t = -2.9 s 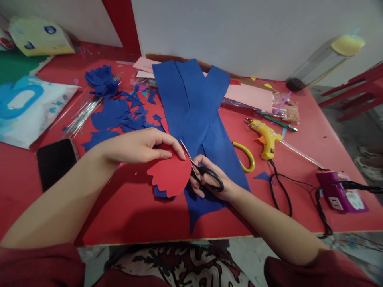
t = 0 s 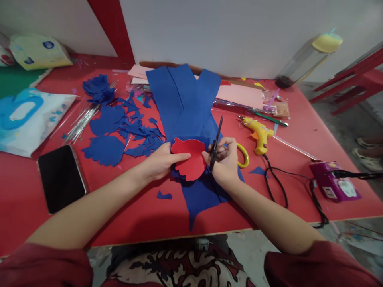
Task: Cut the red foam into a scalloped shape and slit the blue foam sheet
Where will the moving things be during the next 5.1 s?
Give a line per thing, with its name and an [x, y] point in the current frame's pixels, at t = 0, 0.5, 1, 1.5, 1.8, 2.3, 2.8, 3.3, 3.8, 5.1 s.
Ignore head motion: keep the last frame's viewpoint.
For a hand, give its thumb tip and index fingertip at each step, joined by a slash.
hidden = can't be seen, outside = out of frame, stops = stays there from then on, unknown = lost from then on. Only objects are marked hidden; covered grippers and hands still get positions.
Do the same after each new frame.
red scalloped cutout backed with blue foam: [189, 159] [188, 156] [170, 136] [159, 128] [162, 131] [172, 140] [176, 142] [178, 143] stops
black-handled scissors: [214, 149] [215, 147] [207, 150] [198, 155] [193, 160] [194, 157] [197, 156] [198, 155] stops
left hand: [196, 155]/[193, 150] [194, 153]/[190, 152] [171, 133]/[166, 135] [156, 124]/[145, 131] [160, 127]/[151, 132] [171, 136]/[163, 140] [176, 137]/[173, 139] [180, 139]/[178, 138] [180, 138]/[178, 138] [183, 142]/[180, 142]
right hand: [200, 155]/[220, 147] [201, 153]/[220, 146] [202, 156]/[207, 150] [201, 165]/[199, 160] [196, 167]/[195, 166] [196, 165]/[196, 163] [198, 162]/[197, 161] stops

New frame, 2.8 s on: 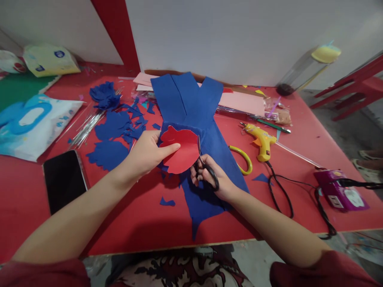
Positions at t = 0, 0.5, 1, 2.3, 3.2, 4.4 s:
left hand: [181, 144]/[178, 146] [185, 146]/[182, 145] [185, 145]/[182, 144] [188, 149]/[185, 148] [186, 145]/[183, 146] [189, 148]/[187, 146]

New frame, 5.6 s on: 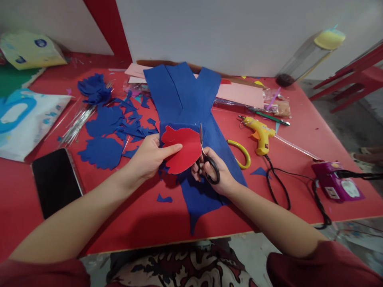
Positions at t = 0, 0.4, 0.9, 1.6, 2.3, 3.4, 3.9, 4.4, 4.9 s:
red scalloped cutout backed with blue foam: [182, 149] [182, 149] [182, 149] [181, 149] [175, 148] [169, 151] [167, 151] [163, 148] [163, 147]
black-handled scissors: [204, 157] [204, 157] [204, 156] [203, 156] [200, 157] [198, 159] [197, 159] [196, 159] [194, 163]
left hand: [186, 145]/[183, 142] [186, 146]/[183, 143] [185, 147]/[183, 144] [184, 146]/[182, 143] [177, 145]/[174, 146] [174, 149]/[169, 150] [171, 147]/[165, 149] [165, 144]/[169, 133] [163, 143]/[165, 116]

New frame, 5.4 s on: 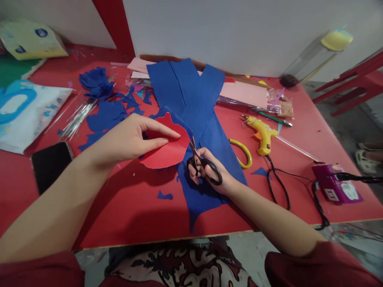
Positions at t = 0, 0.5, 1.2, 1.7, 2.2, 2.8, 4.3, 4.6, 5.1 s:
red scalloped cutout backed with blue foam: [166, 143] [164, 142] [166, 146] [166, 146] [167, 147] [168, 148] [168, 151] stops
left hand: [168, 141]/[178, 138] [167, 139]/[176, 135] [169, 143]/[180, 138] [168, 142]/[179, 137] [170, 144]/[180, 138] [169, 145]/[180, 138] [172, 146]/[182, 138] stops

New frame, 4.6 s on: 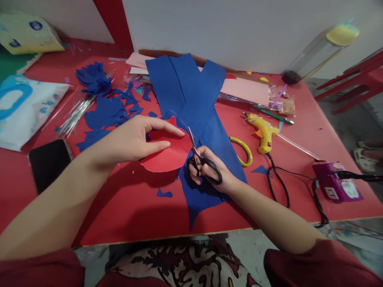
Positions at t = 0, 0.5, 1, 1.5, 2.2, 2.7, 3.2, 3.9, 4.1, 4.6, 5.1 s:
red scalloped cutout backed with blue foam: [168, 148] [168, 150] [168, 150] [165, 150] [163, 153] [162, 154] [162, 155] [161, 156] [161, 156] [161, 158] [160, 161]
black-handled scissors: [197, 157] [198, 157] [198, 157] [197, 158] [195, 160] [195, 161] [195, 162] [195, 162] stops
left hand: [173, 144]/[182, 135] [172, 145]/[183, 136] [172, 145]/[184, 137] [169, 146]/[182, 138] [168, 147]/[180, 142] [166, 149]/[179, 144] [165, 149]/[179, 145] [165, 150]/[180, 146] [164, 150]/[179, 146] [165, 152]/[180, 149] [165, 154]/[180, 152]
right hand: [204, 166]/[199, 160] [204, 166]/[200, 160] [204, 166]/[200, 159] [203, 168]/[199, 160] [203, 169]/[198, 163] [206, 171]/[197, 164] [204, 172]/[197, 165] [204, 172]/[196, 165] [203, 172]/[196, 164] [201, 173]/[196, 165] [200, 175]/[195, 166]

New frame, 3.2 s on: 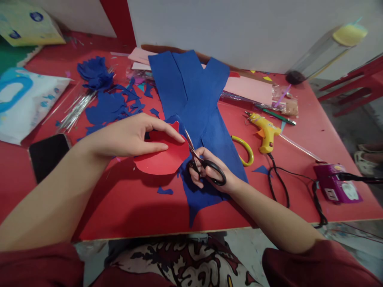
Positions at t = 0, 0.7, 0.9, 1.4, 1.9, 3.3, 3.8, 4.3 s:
red scalloped cutout backed with blue foam: [163, 151] [163, 153] [163, 153] [163, 155] [161, 157] [154, 164] stops
black-handled scissors: [197, 159] [197, 160] [196, 160] [195, 160] [195, 162] [193, 170] stops
left hand: [167, 146]/[181, 142] [167, 147]/[182, 144] [167, 147]/[181, 143] [167, 149]/[182, 146] [167, 151]/[182, 149] [163, 158]/[178, 159] [161, 160]/[178, 164] [161, 162]/[178, 165]
right hand: [207, 169]/[199, 163] [206, 170]/[198, 163] [205, 170]/[198, 162] [203, 171]/[197, 163] [202, 172]/[196, 163] [199, 179]/[193, 167] stops

